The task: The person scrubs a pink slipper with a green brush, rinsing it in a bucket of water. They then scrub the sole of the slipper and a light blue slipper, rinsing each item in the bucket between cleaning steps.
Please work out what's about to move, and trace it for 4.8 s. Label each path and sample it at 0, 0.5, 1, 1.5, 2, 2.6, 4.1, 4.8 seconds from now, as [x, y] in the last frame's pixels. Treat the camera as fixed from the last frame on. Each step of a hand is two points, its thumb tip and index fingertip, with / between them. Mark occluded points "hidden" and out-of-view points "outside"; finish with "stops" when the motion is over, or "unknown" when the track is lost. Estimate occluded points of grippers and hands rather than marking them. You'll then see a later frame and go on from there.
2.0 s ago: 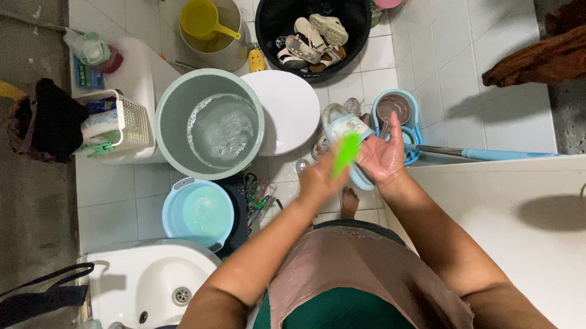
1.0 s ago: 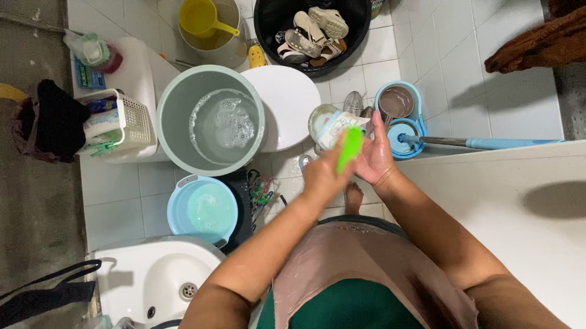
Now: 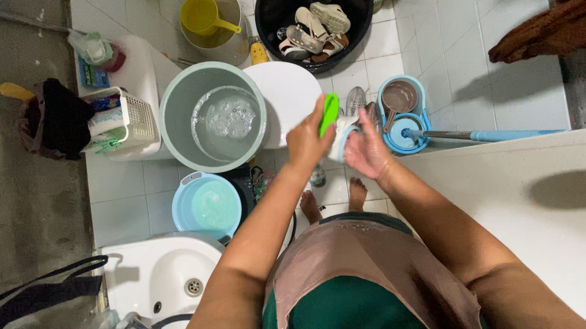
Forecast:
green scrub brush: [329, 113] [344, 145] [345, 135] [345, 129] [275, 127] [296, 123] [344, 137] [333, 126]
light blue slipper: [342, 137] [340, 120] [329, 130] [321, 135] [338, 137] [344, 133] [333, 134] [342, 139]
left hand: [333, 127]/[321, 95] [348, 157]/[340, 127] [348, 147]/[339, 117] [349, 142]/[338, 112] [301, 128]/[282, 118] [308, 139]/[306, 142] [345, 147]/[339, 118] [340, 140]/[333, 116]
right hand: [367, 108]/[327, 121] [382, 89]/[333, 105] [380, 99]/[327, 117] [373, 108]/[323, 126] [341, 136]/[332, 134] [359, 143]/[389, 107] [352, 146]/[355, 134] [353, 149]/[357, 139]

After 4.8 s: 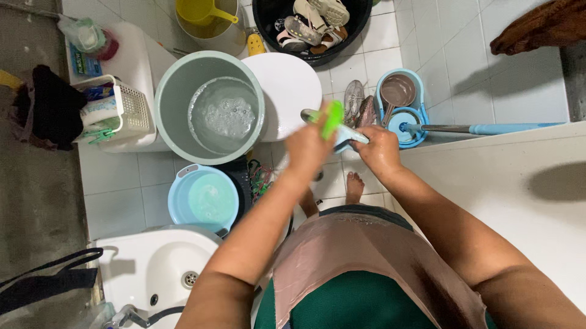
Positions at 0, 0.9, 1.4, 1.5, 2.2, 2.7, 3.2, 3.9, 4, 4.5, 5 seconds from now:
green scrub brush: [331, 120] [331, 127] [300, 129] [313, 110] [339, 139] [318, 129] [333, 132] [307, 121] [330, 131] [299, 128] [299, 117]
light blue slipper: [341, 133] [344, 134] [334, 135] [331, 146] [321, 131] [336, 133] [335, 136] [338, 148] [335, 145] [339, 140] [342, 140]
left hand: [339, 134]/[331, 109] [334, 135]/[324, 111] [309, 137]/[291, 109] [321, 122]/[306, 93] [337, 147]/[326, 127] [328, 138]/[319, 111] [337, 145]/[327, 117] [319, 131]/[305, 104] [330, 141]/[320, 112] [310, 136]/[294, 112] [311, 125]/[293, 103]
right hand: [352, 143]/[355, 133] [352, 143]/[358, 133] [348, 143]/[352, 134] [341, 150]/[346, 138] [343, 142]/[346, 131] [348, 141]/[355, 132] [345, 142]/[349, 133] [344, 151]/[345, 144] [343, 150]/[345, 143] [348, 148]/[348, 141] [351, 143]/[344, 141]

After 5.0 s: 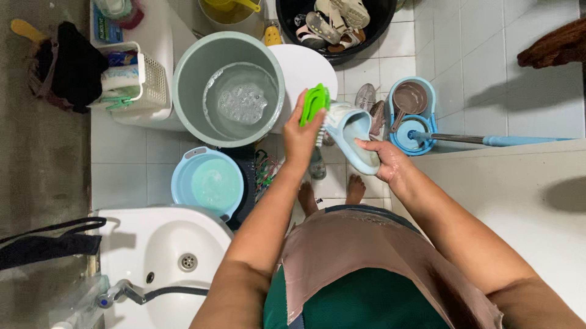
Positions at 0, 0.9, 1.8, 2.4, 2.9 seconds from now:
green scrub brush: [315, 107] [306, 110] [365, 125] [360, 117] [350, 112]
light blue slipper: [352, 136] [355, 136] [347, 122] [373, 137] [366, 136]
left hand: [327, 116]/[311, 92] [320, 114]/[303, 100] [360, 136]/[360, 116] [363, 130]/[359, 102] [353, 123]/[347, 95]
right hand: [361, 140]/[353, 138] [366, 148]/[369, 129] [360, 137]/[364, 124] [369, 139]/[372, 128] [365, 137]/[367, 124]

